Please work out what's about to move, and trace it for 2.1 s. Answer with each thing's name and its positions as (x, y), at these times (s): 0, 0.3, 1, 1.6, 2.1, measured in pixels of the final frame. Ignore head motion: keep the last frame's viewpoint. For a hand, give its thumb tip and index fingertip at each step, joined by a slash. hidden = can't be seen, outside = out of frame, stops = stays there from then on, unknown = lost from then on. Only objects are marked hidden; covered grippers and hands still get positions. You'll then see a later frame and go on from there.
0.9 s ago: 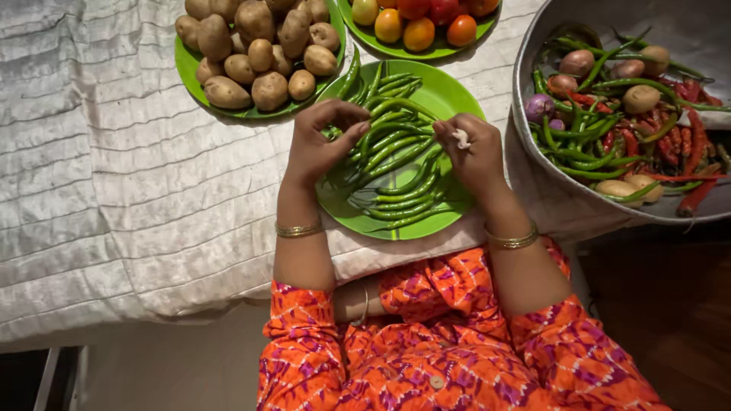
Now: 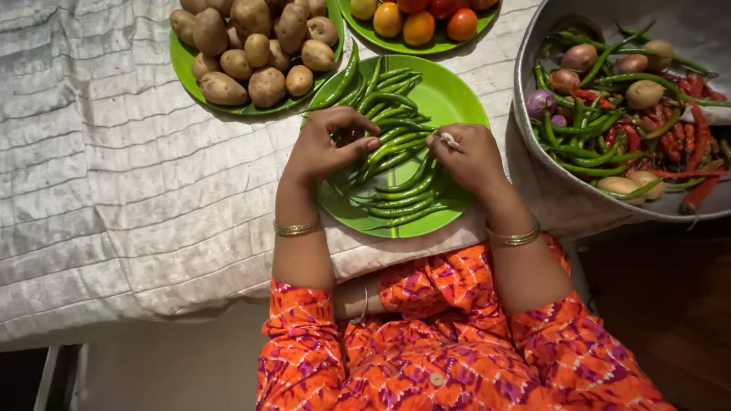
left hand: (376, 145)/(371, 134) (376, 144)/(372, 134) (359, 120)/(356, 122) (357, 119)/(355, 124) (371, 132)/(365, 131)
right hand: (429, 139)/(436, 151) (426, 132)/(444, 145) (606, 99)/(624, 82) (530, 128)/(534, 132) (511, 126)/(508, 111)

